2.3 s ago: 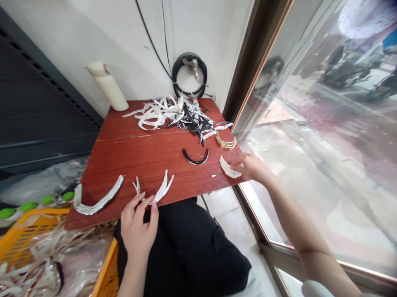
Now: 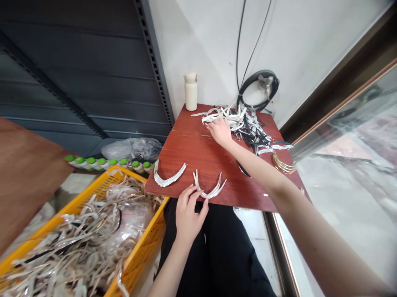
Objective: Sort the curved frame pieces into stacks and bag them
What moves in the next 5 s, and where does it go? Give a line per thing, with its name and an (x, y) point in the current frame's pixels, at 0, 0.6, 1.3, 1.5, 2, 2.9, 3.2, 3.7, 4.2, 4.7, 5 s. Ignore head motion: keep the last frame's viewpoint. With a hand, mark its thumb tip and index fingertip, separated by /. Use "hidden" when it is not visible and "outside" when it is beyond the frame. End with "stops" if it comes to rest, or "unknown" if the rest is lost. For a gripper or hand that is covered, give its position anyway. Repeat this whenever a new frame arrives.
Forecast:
white curved frame piece: (211, 120) (208, 180) (204, 174) (212, 159) (207, 176) (206, 184) (204, 182) (205, 181) (205, 187) (210, 185) (210, 186)
left hand: (204, 200)/(203, 192) (208, 201)/(208, 198) (209, 201)/(207, 197) (209, 201)/(207, 197) (209, 201)/(208, 196) (207, 200)/(207, 195) (207, 201)/(209, 194) (208, 201)/(210, 194) (207, 201)/(209, 193) (208, 201)/(209, 194) (210, 200)/(210, 186)
right hand: (208, 126)/(208, 128) (220, 182)/(217, 184) (204, 173)/(205, 174) (210, 164)/(213, 163) (214, 171)/(215, 169) (211, 186)/(210, 186) (206, 184)/(208, 186) (206, 181)/(210, 185) (210, 190)/(210, 191) (215, 176)/(212, 175) (219, 181)/(219, 182)

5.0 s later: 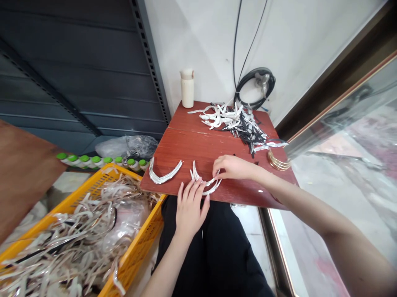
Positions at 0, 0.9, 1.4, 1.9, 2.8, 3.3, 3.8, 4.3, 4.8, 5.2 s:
white curved frame piece: (207, 183) (207, 183) (202, 170) (202, 178) (206, 184) (206, 185) (206, 185) (206, 185) hidden hidden
white curved frame piece: hidden hidden hidden hidden hidden hidden (212, 121) (214, 126) (201, 176) (207, 181)
right hand: (215, 179)/(215, 179) (204, 178)/(206, 180) (205, 170)/(207, 172) (203, 182)/(207, 179) (214, 165)/(212, 163) (212, 150)/(210, 151) (217, 125)/(217, 125) (217, 128)/(217, 130) (204, 176)/(206, 179) (205, 165)/(209, 167)

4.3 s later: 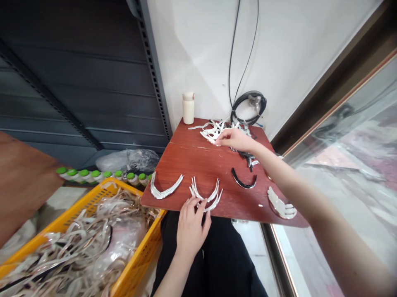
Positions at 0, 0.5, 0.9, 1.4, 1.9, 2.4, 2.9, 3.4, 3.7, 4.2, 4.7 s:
white curved frame piece: (213, 142) (202, 190) (207, 195) (207, 195) (207, 195) hidden hidden hidden hidden hidden hidden
white and gold curved frame piece: hidden hidden hidden (218, 127) (219, 126) (263, 210) (255, 209) (254, 211) stops
white curved frame piece: hidden hidden hidden hidden hidden hidden hidden hidden hidden (232, 130) (232, 116)
right hand: (216, 144)/(216, 145) (204, 190)/(206, 193) (205, 179)/(209, 180) (217, 132)/(216, 134) (219, 126)/(217, 128) (256, 206)/(262, 208) (244, 194)/(244, 192) (248, 207)/(257, 215) (247, 165)/(250, 171) (230, 134)/(231, 132) (233, 110)/(235, 111)

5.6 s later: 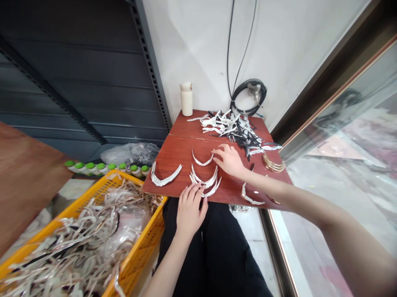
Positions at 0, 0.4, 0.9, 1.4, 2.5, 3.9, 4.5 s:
white curved frame piece: (203, 164) (202, 171) (201, 181) hidden hidden hidden hidden
left hand: (205, 198)/(206, 187) (204, 199)/(205, 187) (203, 198)/(201, 184) (198, 198)/(196, 186) (143, 224)/(137, 222) (140, 225)/(135, 223) (134, 225)/(127, 223)
right hand: (216, 158)/(212, 152) (203, 169)/(202, 171) (204, 194)/(203, 184) (203, 194)/(205, 191) (212, 217)/(209, 216) stops

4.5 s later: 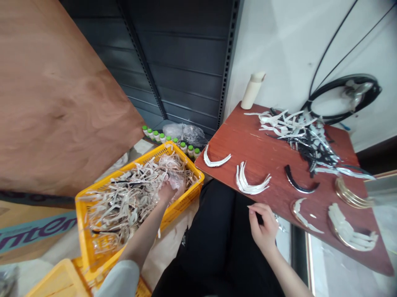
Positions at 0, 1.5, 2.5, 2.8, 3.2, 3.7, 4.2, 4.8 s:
small clear plastic bag: (174, 181) (219, 207) (220, 203) (220, 204) (220, 203) (220, 201) (219, 204) (217, 206)
left hand: (175, 187)/(170, 183) (223, 230)/(224, 217) (225, 217)/(230, 213) (224, 216)/(230, 214) (224, 215)/(230, 214) (226, 219)/(229, 213) (223, 214)/(226, 220) (223, 213)/(227, 215)
right hand: (253, 211)/(249, 209) (227, 213)/(229, 214) (227, 213)/(227, 216) (228, 214)/(228, 215) (228, 213)/(228, 214) stops

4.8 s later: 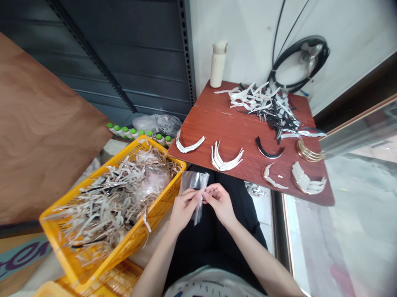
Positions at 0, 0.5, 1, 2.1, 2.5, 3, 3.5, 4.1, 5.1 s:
stack of white curved frame pieces: (225, 165) (225, 165) (225, 165) (225, 165) (226, 165) (225, 164) (224, 165) (214, 172) (213, 191)
small clear plastic bag: (195, 190) (195, 190) (196, 185) (196, 180) (195, 178) (195, 179) (195, 178) (194, 178) (200, 183)
left hand: (201, 195)/(206, 196) (199, 193)/(203, 202) (201, 197)/(204, 199) (189, 191)/(189, 188) (201, 192)/(192, 184) (201, 191)/(192, 183) (201, 190)/(194, 182) (201, 192)/(194, 183) (202, 198)/(200, 192)
right hand: (204, 193)/(206, 192) (204, 193)/(206, 192) (203, 195)/(204, 200) (210, 183)/(205, 185) (218, 167)/(223, 159) (218, 165)/(220, 165) (217, 166)/(220, 165) (219, 189)/(218, 187) (214, 188)/(210, 197)

